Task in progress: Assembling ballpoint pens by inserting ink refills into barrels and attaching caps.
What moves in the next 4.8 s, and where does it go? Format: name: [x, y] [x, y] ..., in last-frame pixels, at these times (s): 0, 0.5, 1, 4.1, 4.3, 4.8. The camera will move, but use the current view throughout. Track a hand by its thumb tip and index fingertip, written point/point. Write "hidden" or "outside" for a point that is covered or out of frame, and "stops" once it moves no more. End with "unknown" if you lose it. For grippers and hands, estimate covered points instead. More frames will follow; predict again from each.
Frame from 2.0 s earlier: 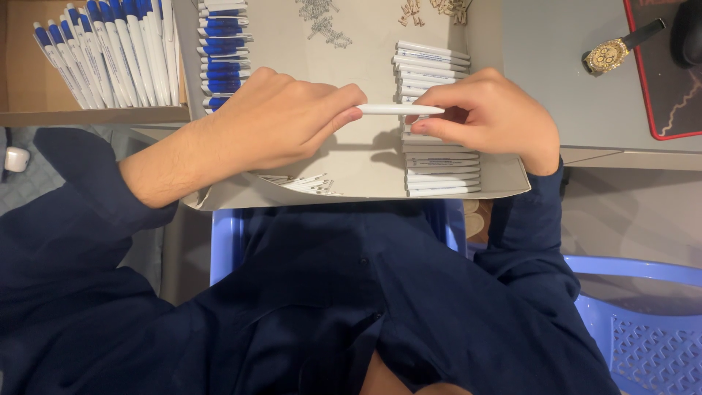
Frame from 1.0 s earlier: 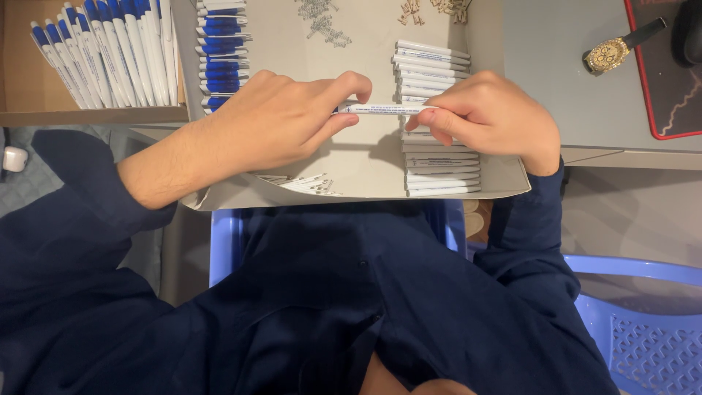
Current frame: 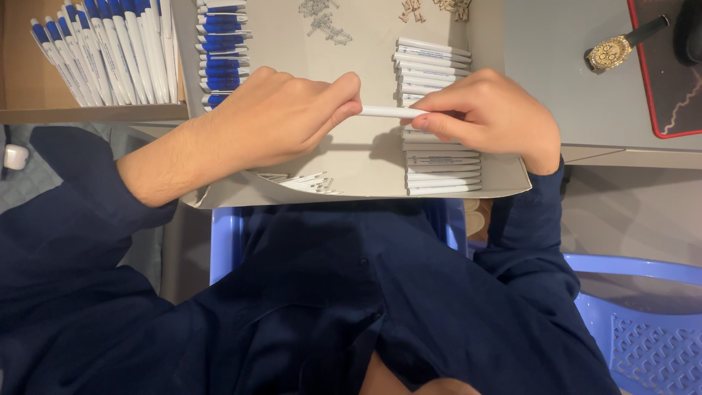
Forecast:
left hand: [354, 109]/[331, 106] [354, 114]/[346, 103] [348, 106]/[321, 104] unknown
right hand: [417, 121]/[415, 130] [432, 104]/[450, 137] [416, 126]/[410, 126] [365, 191]/[326, 184] [366, 190]/[334, 186] [358, 175]/[333, 172]

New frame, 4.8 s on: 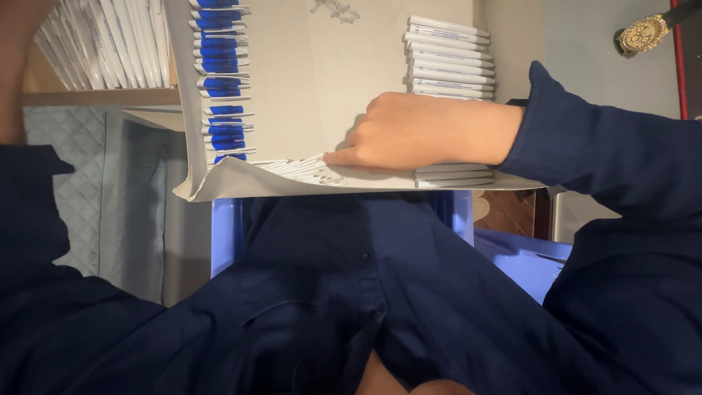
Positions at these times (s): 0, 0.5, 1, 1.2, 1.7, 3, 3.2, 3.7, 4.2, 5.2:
thin white ink refill: hidden hidden hidden [308, 156] [351, 103] [396, 63] [397, 63] [393, 59] [385, 32] [386, 32]
right hand: [363, 164]/[337, 160] [340, 144]/[330, 145] [345, 140]/[342, 144] [351, 130]/[358, 136] [398, 83]/[410, 71] [426, 33]/[443, 39] [425, 35]/[439, 38] [428, 39]/[432, 37] [437, 4]/[438, 7] [428, 15]/[424, 17]

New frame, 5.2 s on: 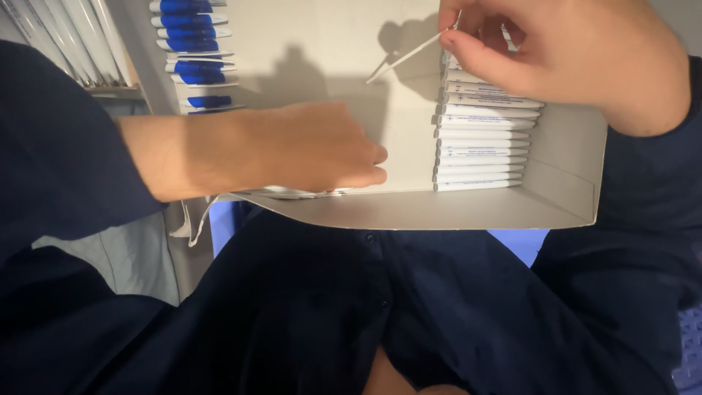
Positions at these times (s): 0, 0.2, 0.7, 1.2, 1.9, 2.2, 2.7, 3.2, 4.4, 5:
thin white ink refill: [410, 54] [408, 71] [402, 112] [400, 103] [471, 78] [467, 90] [468, 91] [468, 91] [424, 101] [409, 111]
small metal spring: hidden hidden hidden hidden [392, 90] [404, 87] [410, 92] [419, 86] [443, 78] [428, 97]
left hand: [341, 161]/[346, 170] [328, 160]/[337, 169] [320, 149]/[322, 170] [325, 154]/[327, 170] [368, 78]/[370, 83] [375, 71]/[371, 79] [383, 79]/[380, 91] [390, 102]/[390, 78] [422, 120]/[422, 95] [411, 123]/[397, 121]

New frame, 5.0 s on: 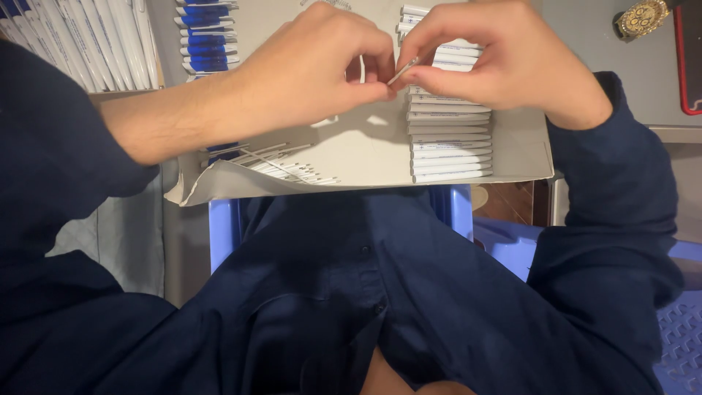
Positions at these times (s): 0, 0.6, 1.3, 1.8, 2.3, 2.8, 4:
thin white ink refill: [391, 81] [330, 68] [329, 83] [330, 86] [332, 83] [346, 92] [354, 83]
small metal spring: [407, 67] [338, 43] [338, 60] [340, 63] [344, 61] [380, 82] hidden
white pen barrel: [453, 176] hidden hidden hidden [440, 168] [444, 96] [431, 90]
left hand: [393, 94]/[380, 93] [337, 83]/[322, 86] [334, 100]/[321, 100] [333, 103]/[320, 105] [330, 96]/[321, 102] [339, 99]/[336, 96] [375, 90]/[383, 74]
right hand: [405, 71]/[403, 68] [428, 177]/[403, 187] [438, 176]/[425, 178] [432, 180]/[428, 190] [438, 177]/[434, 173] [418, 98]/[405, 85] [397, 94]/[391, 80]

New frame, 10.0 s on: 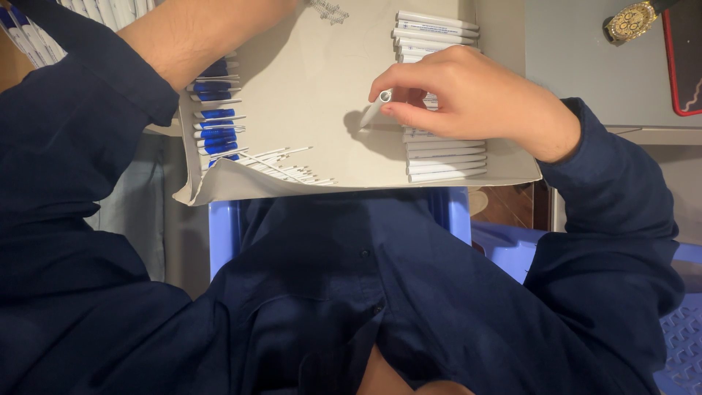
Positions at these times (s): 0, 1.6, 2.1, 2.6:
right hand: [390, 109]/[375, 101] [389, 110]/[373, 104] [389, 113]/[391, 114] [388, 115]/[382, 112]

